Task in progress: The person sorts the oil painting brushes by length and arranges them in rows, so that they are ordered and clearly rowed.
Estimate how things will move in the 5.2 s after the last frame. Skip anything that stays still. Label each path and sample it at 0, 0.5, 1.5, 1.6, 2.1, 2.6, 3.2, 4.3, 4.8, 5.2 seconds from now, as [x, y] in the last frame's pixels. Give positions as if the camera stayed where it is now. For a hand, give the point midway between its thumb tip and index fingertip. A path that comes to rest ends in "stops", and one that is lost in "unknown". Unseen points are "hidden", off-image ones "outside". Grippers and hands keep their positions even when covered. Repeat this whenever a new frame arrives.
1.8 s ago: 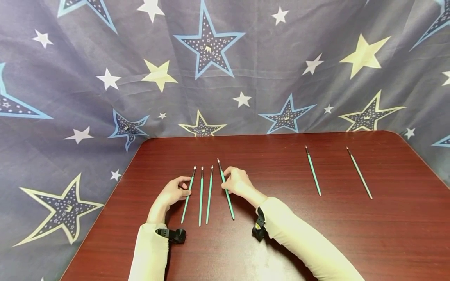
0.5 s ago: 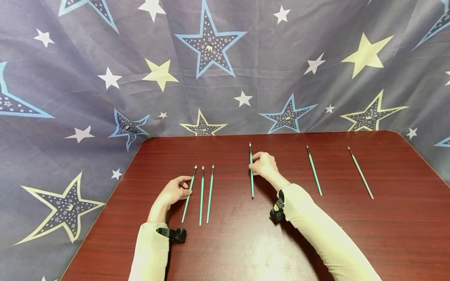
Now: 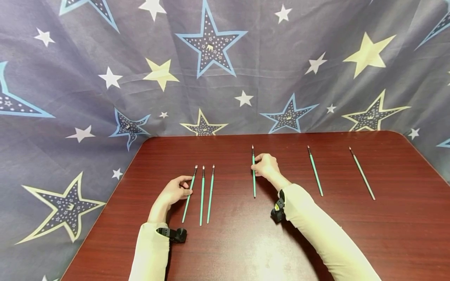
right hand: [248, 164] [248, 165] [248, 164] [248, 164] [241, 165] [229, 171] [216, 179] [207, 185] stops

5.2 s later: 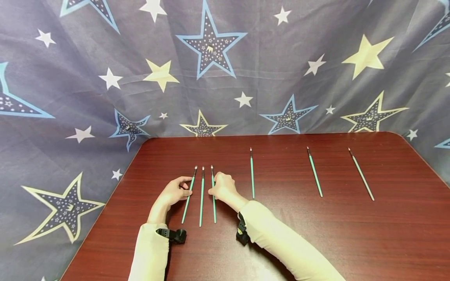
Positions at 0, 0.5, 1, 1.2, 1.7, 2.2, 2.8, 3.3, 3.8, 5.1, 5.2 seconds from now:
teal paintbrush: [214, 194] [214, 196] [215, 196] [215, 196] [218, 195] [222, 193] [231, 191] [244, 189] [256, 186] [285, 179] [288, 178]
right hand: [209, 185] [208, 189] [207, 189] [207, 188] [210, 187] [214, 186] [225, 184] [237, 181] [249, 178] [280, 171] [282, 170]

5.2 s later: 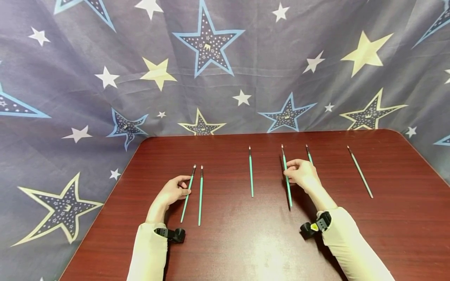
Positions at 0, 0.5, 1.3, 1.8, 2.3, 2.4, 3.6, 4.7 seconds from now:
teal paintbrush: [287, 176] [300, 174] [314, 170] [321, 169] stops
right hand: [281, 169] [293, 166] [308, 163] [314, 163] [314, 163] [314, 163] [313, 163] [306, 158]

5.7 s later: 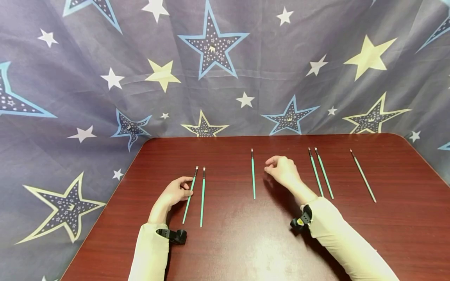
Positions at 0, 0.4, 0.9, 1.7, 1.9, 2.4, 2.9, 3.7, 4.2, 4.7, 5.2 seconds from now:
right hand: [261, 166] [244, 170] [231, 177] [213, 185] [210, 186] [203, 186] [200, 188] [203, 188] stops

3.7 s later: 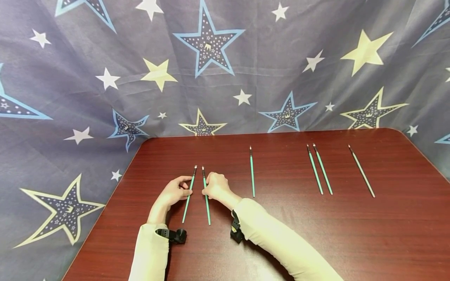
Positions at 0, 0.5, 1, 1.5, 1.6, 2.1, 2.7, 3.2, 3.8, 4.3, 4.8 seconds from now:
teal paintbrush: [206, 195] [207, 195] [208, 196] [208, 194] [208, 194] [210, 194] [217, 190] [231, 183] [246, 175] [256, 172] [260, 170]
right hand: [202, 187] [202, 188] [202, 188] [202, 186] [202, 187] [203, 186] [211, 182] [224, 175] [240, 168] [250, 164] [254, 164]

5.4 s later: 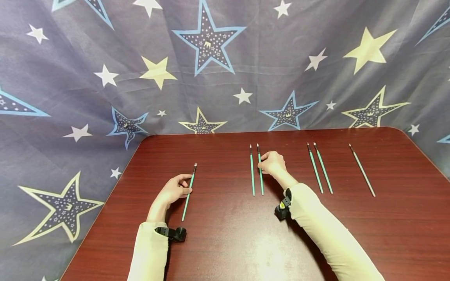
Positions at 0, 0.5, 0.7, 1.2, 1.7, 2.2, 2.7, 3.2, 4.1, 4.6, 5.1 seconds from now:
teal paintbrush: [189, 192] [189, 192] [189, 192] [189, 192] [189, 192] [189, 193] [188, 193] [186, 193] [192, 189] [211, 181] [234, 177]
left hand: [188, 182] [188, 182] [189, 183] [188, 182] [188, 182] [188, 183] [187, 183] [186, 183] [190, 179] [209, 171] [231, 167]
right hand: [255, 163] [255, 163] [255, 163] [257, 162] [270, 160] [285, 159] [299, 159] [310, 158] [320, 162] stops

